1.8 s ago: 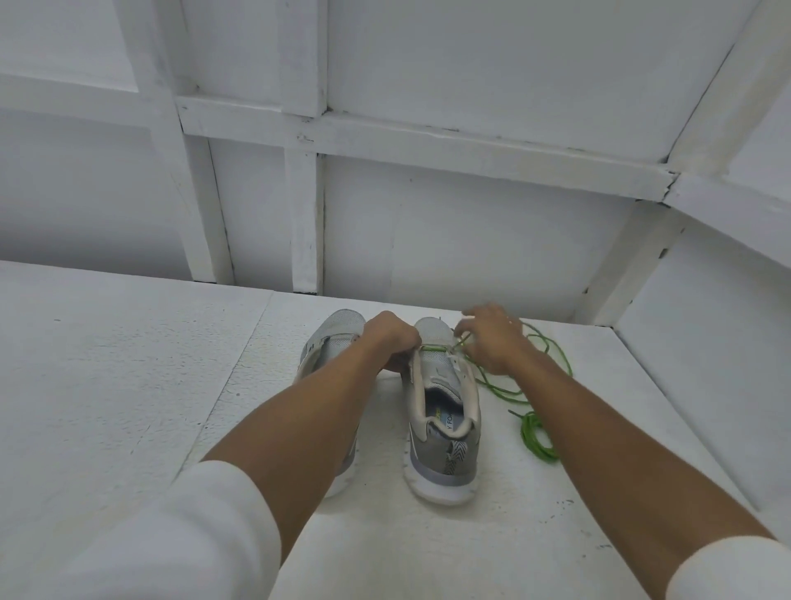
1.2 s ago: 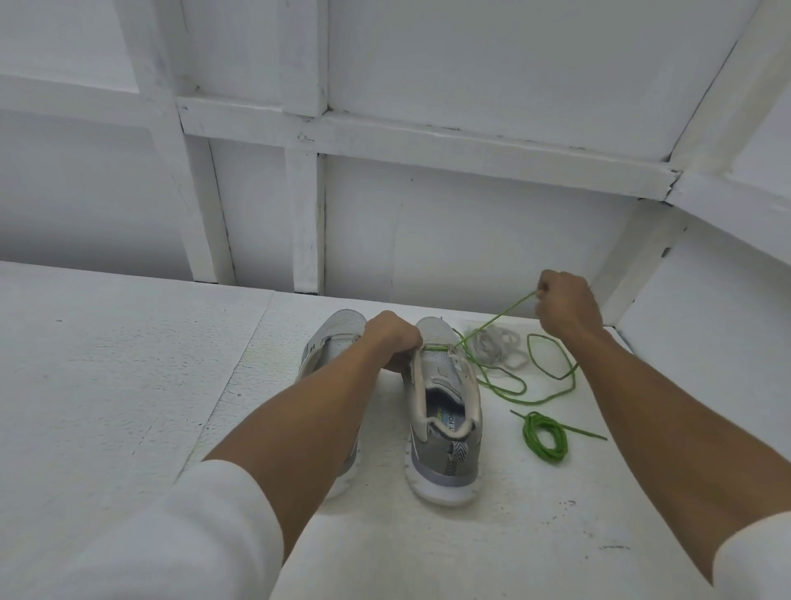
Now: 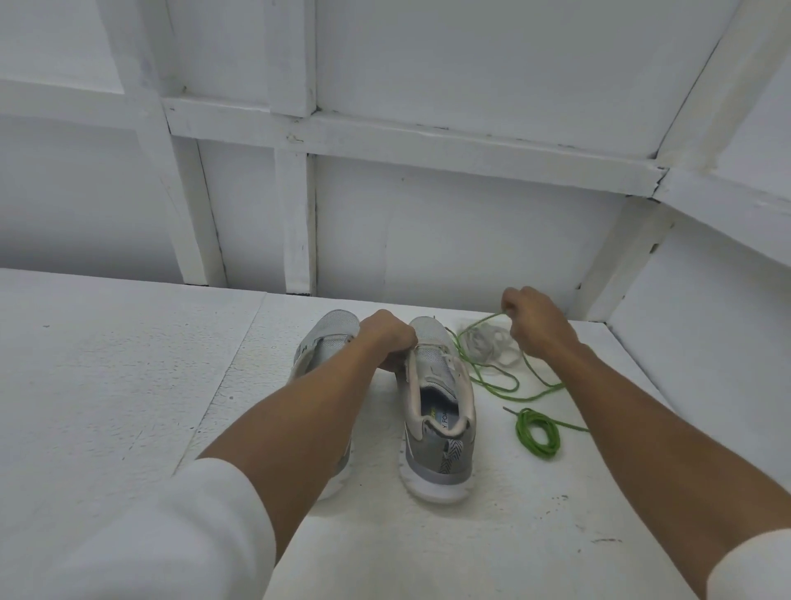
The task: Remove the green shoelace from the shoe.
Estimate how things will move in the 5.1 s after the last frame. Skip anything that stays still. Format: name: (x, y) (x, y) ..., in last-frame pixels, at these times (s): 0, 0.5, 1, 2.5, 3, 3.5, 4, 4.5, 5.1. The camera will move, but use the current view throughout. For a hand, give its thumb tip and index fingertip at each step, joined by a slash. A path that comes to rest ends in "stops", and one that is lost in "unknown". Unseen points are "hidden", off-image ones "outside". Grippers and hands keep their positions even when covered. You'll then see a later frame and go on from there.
green shoelace: (494, 365) (515, 370) (502, 354) (423, 319) (465, 297) (456, 321) (457, 315) (470, 305) (535, 336)
left hand: (408, 349)/(404, 351) (470, 251)/(474, 284) (462, 248)/(461, 298) (462, 186)/(471, 230) (468, 251)/(449, 312) (504, 247)/(472, 347) (492, 252)/(465, 336) (496, 257)/(468, 321) (486, 275)/(488, 303)
right hand: (519, 311)/(507, 314) (489, 264)/(480, 262) (509, 213)/(496, 227) (419, 348)/(398, 353) (472, 303)/(451, 312) (490, 259)/(483, 275) (502, 274)/(488, 269) (492, 304)/(478, 294) (554, 327)/(551, 317)

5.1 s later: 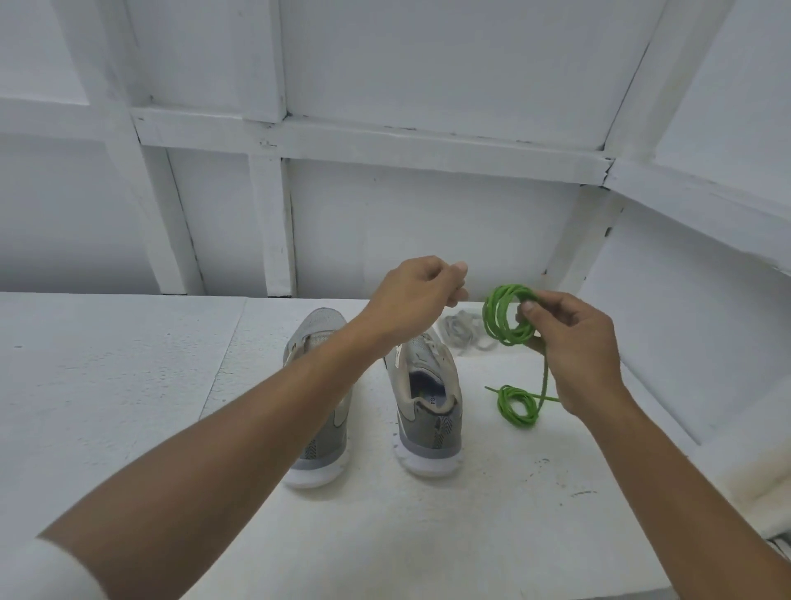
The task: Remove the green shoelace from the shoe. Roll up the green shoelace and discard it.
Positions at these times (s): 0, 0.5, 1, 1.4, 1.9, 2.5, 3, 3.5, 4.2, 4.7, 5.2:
green shoelace: (509, 314) (513, 395) (504, 393) (561, 408) outside outside hidden hidden hidden hidden hidden
coiled green shoelace: (518, 406) (518, 406) (513, 404) (577, 436) outside outside hidden hidden hidden hidden hidden
clear plastic bag: (476, 330) (476, 330) (476, 330) (476, 330) (476, 330) (476, 330) (476, 330) (476, 330) (476, 330) (476, 330) (506, 243)
gray shoelace: (463, 330) (463, 330) (463, 330) (463, 330) (463, 330) (463, 330) (463, 330) (463, 330) (463, 330) (463, 330) (489, 313)
left hand: (462, 262)/(466, 288) (490, 303)/(486, 321) (499, 306)/(493, 323) (544, 340)/(545, 340) (612, 542)/(632, 508) (605, 543)/(623, 517) (612, 542)/(610, 520) (600, 377)/(602, 364) (444, 271)/(440, 281) (465, 305)/(447, 312) (459, 300)/(458, 300)
right hand: (525, 305)/(522, 296) (525, 377)/(517, 373) (500, 408)/(500, 387) (555, 413)/(546, 396) outside/(746, 586) outside outside (678, 446)/(679, 420) (525, 285)/(527, 282) (515, 330)/(528, 324) (534, 322)/(532, 323)

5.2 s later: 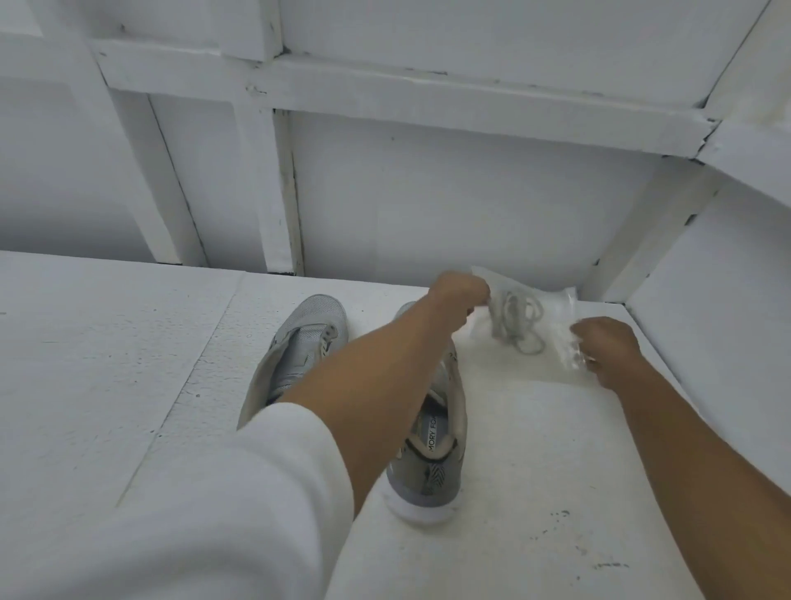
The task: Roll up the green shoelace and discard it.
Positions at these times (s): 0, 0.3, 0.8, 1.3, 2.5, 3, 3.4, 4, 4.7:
clear plastic bag: (525, 322) (491, 273) (373, 320) (356, 359) (346, 335) (389, 397) (250, 415) (404, 384) (410, 401)
gray shoelace: (517, 320) (471, 276) (346, 391) (345, 421) (281, 388) (229, 426) (181, 461) (284, 391) (304, 478)
left hand: (480, 300)/(479, 301) (396, 231)/(407, 251) (302, 217)/(300, 247) (359, 304)/(339, 348) (259, 241)/(233, 292) (389, 278)/(372, 331) (464, 405)/(434, 432) (300, 296)/(331, 316) (355, 326)/(385, 307)
right hand: (574, 330)/(572, 332) (569, 268)/(569, 269) (401, 263)/(409, 247) (343, 278)/(336, 294) (450, 291)/(476, 324) (424, 367)/(361, 381) (435, 410)/(427, 447) (401, 415)/(384, 334) (361, 414)/(355, 378)

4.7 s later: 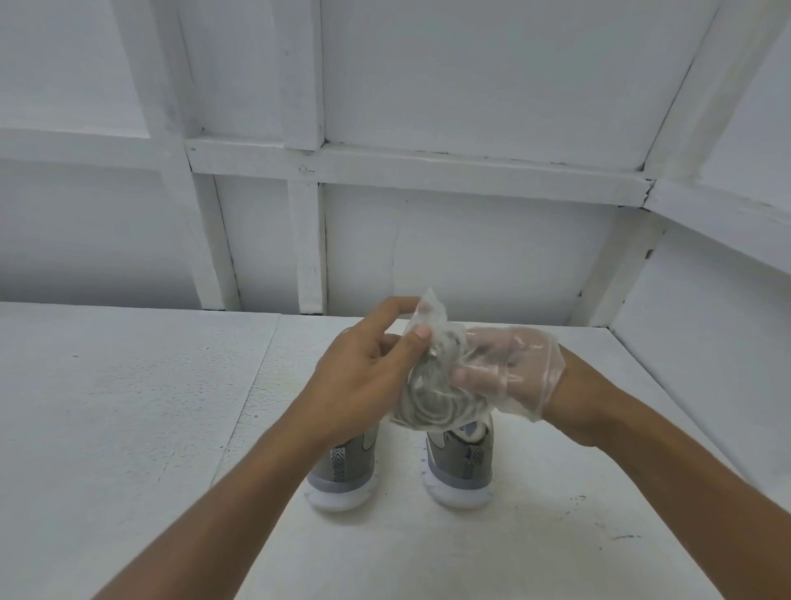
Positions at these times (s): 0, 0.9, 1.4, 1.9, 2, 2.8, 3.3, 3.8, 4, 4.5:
clear plastic bag: (470, 365) (478, 366) (440, 336) (463, 334) (468, 335) (452, 345) (433, 348) (411, 346) (407, 341) (406, 323)
gray shoelace: (435, 381) (447, 366) (529, 340) (587, 371) (571, 389) (541, 447) stops
left hand: (430, 318)/(447, 306) (406, 310)/(417, 319) (350, 298)/(365, 306) (371, 290)/(386, 297) (376, 291)/(389, 299) (362, 305)/(374, 314) (344, 291)/(369, 317) (324, 272)/(331, 299) (322, 275)/(319, 296) (458, 260)/(437, 268)
right hand: (441, 371)/(426, 358) (474, 364)/(480, 376) (542, 338)/(534, 323) (606, 369)/(597, 360) (590, 388)/(581, 378) (559, 405)/(567, 389) (505, 317)/(492, 329) (481, 377)/(467, 368) (478, 375)/(481, 369) (475, 328)/(477, 308)

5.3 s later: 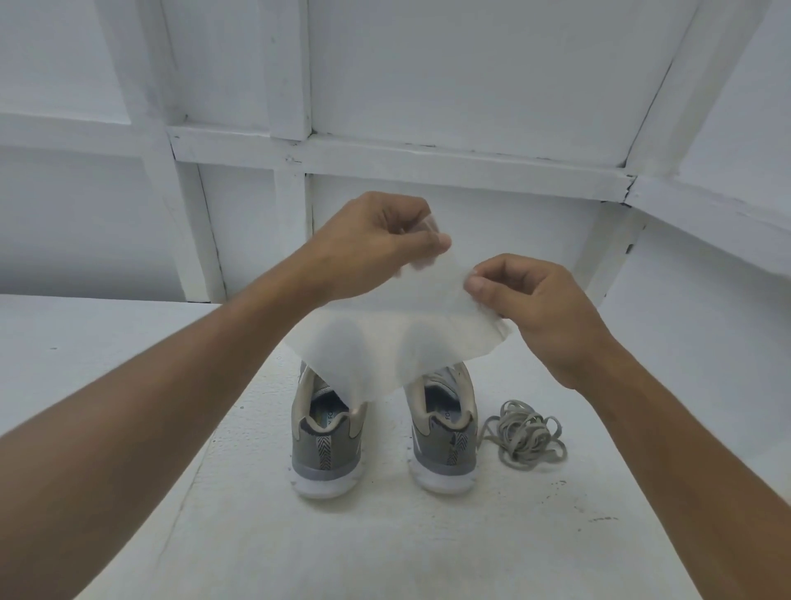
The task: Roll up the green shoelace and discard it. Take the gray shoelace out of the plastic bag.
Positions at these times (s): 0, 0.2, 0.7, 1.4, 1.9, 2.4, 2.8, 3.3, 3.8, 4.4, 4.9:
clear plastic bag: (402, 322) (399, 325) (405, 311) (436, 307) (485, 260) (523, 303) (530, 340) (531, 343) (524, 353) stops
gray shoelace: (524, 434) (524, 434) (524, 434) (524, 434) (524, 434) (524, 434) (524, 434) (524, 434) (517, 438) (537, 424) (543, 416)
left hand: (450, 238)/(434, 256) (463, 251)/(448, 263) (425, 241)/(412, 252) (447, 246)/(428, 257) (426, 296)/(404, 289) (467, 312)/(456, 288) (472, 341)/(474, 336) (461, 352)/(464, 354) (482, 333)/(486, 318) (544, 382)/(539, 366) (575, 337)/(561, 345)
right hand: (466, 281)/(461, 286) (466, 278)/(462, 286) (497, 298)/(490, 309) (490, 269)/(493, 284) (564, 244)/(557, 256) (578, 314)/(577, 316) (572, 355)/(575, 357) (573, 359)/(580, 365) (513, 439)/(506, 422) (555, 388)/(562, 393) (572, 370)/(570, 371)

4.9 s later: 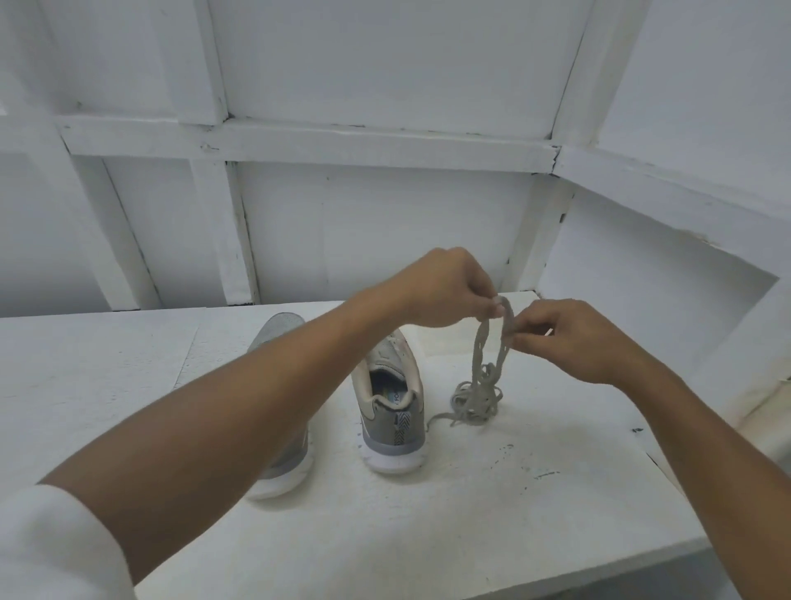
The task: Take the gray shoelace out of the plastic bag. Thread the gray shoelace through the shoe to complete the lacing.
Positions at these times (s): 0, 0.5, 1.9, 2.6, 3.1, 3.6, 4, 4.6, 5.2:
gray shoelace: (480, 386) (476, 396) (400, 274) (324, 285) (357, 330) (334, 305) (329, 309) (307, 366) (317, 361)
left hand: (502, 306)/(491, 315) (506, 317)/(492, 286) (380, 203)/(397, 222) (299, 215)/(311, 229) (337, 352)/(317, 363) (297, 292)/(307, 301) (199, 298)/(201, 310) (261, 267)/(256, 271) (295, 249)/(290, 253)
right hand: (504, 339)/(502, 339) (510, 284)/(511, 295) (425, 248)/(406, 212) (428, 274)/(417, 284) (353, 230)/(339, 231) (329, 203)/(318, 194) (328, 235)/(317, 226) (355, 331)/(331, 337) (299, 267)/(295, 267)

